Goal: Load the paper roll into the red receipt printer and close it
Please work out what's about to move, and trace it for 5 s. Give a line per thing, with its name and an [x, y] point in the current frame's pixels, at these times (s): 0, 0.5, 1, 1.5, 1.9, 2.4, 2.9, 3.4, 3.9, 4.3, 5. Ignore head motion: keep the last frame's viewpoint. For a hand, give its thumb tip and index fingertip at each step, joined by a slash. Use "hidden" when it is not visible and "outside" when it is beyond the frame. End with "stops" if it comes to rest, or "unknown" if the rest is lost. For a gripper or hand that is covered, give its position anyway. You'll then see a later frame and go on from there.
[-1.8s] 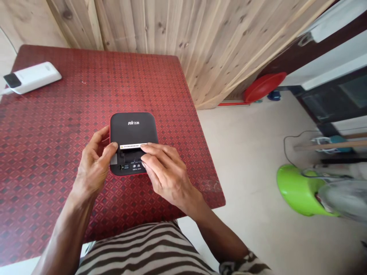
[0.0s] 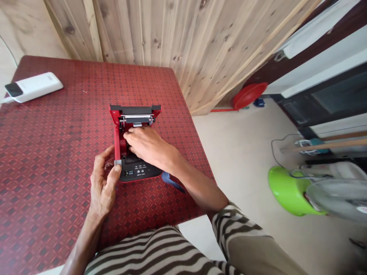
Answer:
dark paper roll with white end: [132, 148] [173, 126] [161, 135] stops
dark paper roll with bluish tail: [165, 164] [165, 164] [165, 164] [164, 161] [140, 145] [133, 145] [135, 146] hidden hidden hidden hidden
left hand: [120, 162]/[116, 147] [119, 162]/[115, 147] [117, 162]/[114, 146] [117, 162]/[115, 146] [119, 162]/[116, 147] [120, 163]/[116, 148] [96, 99]/[104, 105] [123, 142]/[116, 130] [124, 148]/[118, 131] [118, 161]/[115, 144] [121, 161]/[117, 146]
right hand: [129, 142]/[128, 145] [166, 130]/[169, 123] [160, 143]/[163, 130] [163, 166]/[161, 160] [144, 149]/[139, 148] [137, 141]/[134, 146] [140, 164]/[135, 166] [151, 170]/[145, 175] [150, 167]/[142, 170] [170, 162]/[167, 157] [171, 162]/[166, 162]

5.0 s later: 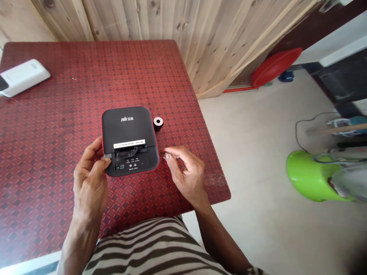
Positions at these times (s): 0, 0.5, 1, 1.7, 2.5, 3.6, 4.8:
dark paper roll with white end: [158, 123] [158, 123] [158, 123] [158, 123] [158, 123] [129, 136] [128, 137]
dark paper roll with bluish tail: hidden [125, 136] [124, 139] [148, 145] [161, 152] stops
left hand: [110, 156]/[106, 139] [110, 160]/[105, 141] [113, 163]/[105, 142] [114, 161]/[106, 141] [112, 161]/[104, 139] [115, 162]/[108, 141] [101, 90]/[104, 85]
right hand: [168, 154]/[162, 154] [130, 137]/[123, 137] [124, 128]/[121, 130] [143, 155]/[142, 144] [170, 137]/[167, 128] [131, 132]/[127, 137] [131, 146]/[126, 153]

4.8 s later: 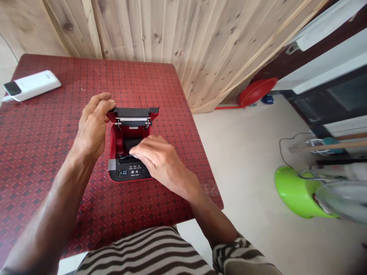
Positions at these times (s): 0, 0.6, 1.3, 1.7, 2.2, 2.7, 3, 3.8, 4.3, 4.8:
dark paper roll with white end: [132, 144] hidden hidden hidden hidden hidden [132, 149] [128, 142] [176, 123] [156, 135]
left hand: [112, 102]/[114, 98] [121, 146]/[114, 129] [116, 160]/[111, 138] [116, 163]/[109, 141] [114, 161]/[109, 144] [114, 162]/[110, 143] [113, 162]/[111, 144] [116, 163]/[110, 146] stops
right hand: [135, 152]/[129, 159] [145, 165]/[136, 168] [171, 156]/[166, 152] [165, 148]/[161, 140] [163, 149]/[157, 142] [165, 149]/[160, 142] [176, 143]/[173, 137] [130, 140]/[126, 142] [165, 131]/[171, 122] [158, 143]/[159, 131]

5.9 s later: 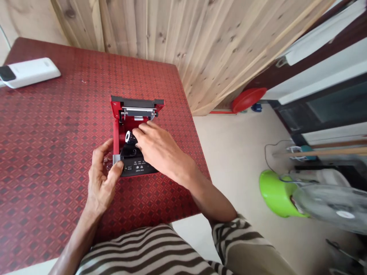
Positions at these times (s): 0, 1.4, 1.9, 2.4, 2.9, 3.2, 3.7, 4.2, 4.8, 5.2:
dark paper roll with bluish tail: [132, 137] [137, 139] [136, 139] [137, 139] [137, 141] [137, 140] [139, 141] [138, 147] stops
left hand: [122, 159]/[114, 140] [113, 120]/[109, 107] [120, 147]/[114, 124] [114, 154]/[112, 135] [116, 154]/[115, 136] [132, 152]/[133, 140] [125, 155]/[131, 148] [127, 116]/[118, 101] [134, 142]/[123, 122] [118, 156]/[113, 136]
right hand: [139, 139]/[133, 141] [141, 149]/[135, 156] [142, 147]/[135, 153] [140, 149]/[135, 156] [143, 141]/[136, 148] [143, 143]/[134, 145] [142, 156]/[138, 159] [147, 164]/[137, 164] [147, 162]/[138, 159] [168, 161]/[164, 153]

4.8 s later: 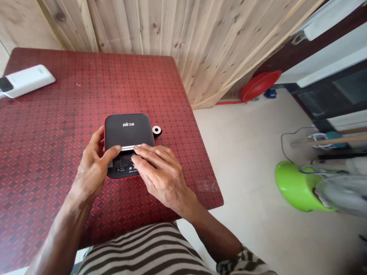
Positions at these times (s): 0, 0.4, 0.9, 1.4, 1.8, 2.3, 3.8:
dark paper roll with white end: [157, 131] [157, 131] [157, 131] [157, 131] [157, 131] [157, 131] [127, 141]
dark paper roll with bluish tail: [129, 148] [129, 148] [129, 148] [129, 148] [125, 142] [175, 150] hidden
left hand: [124, 143]/[115, 124] [109, 158]/[104, 138] [111, 157]/[107, 139] stops
right hand: [139, 162]/[129, 160] [160, 161]/[153, 153] [165, 158]/[156, 154] [137, 141]/[127, 138] [126, 137]/[123, 139] [169, 158]/[168, 145] [133, 141]/[128, 143]

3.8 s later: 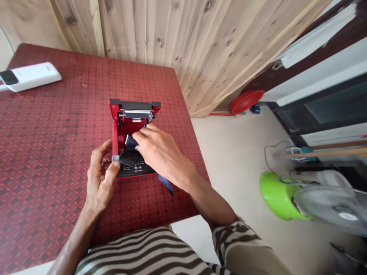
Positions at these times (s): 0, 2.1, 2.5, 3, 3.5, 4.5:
dark paper roll with white end: [132, 142] [137, 148] hidden hidden hidden [130, 141]
left hand: [118, 159]/[113, 141] [122, 119]/[116, 108] [130, 142]/[120, 124] [121, 146]/[114, 129] [119, 157]/[115, 137] [117, 159]/[113, 138]
right hand: [138, 142]/[133, 144] [142, 162]/[135, 164] [145, 161]/[138, 162] [156, 160]/[152, 152] [171, 153]/[165, 148] [130, 134]/[126, 138]

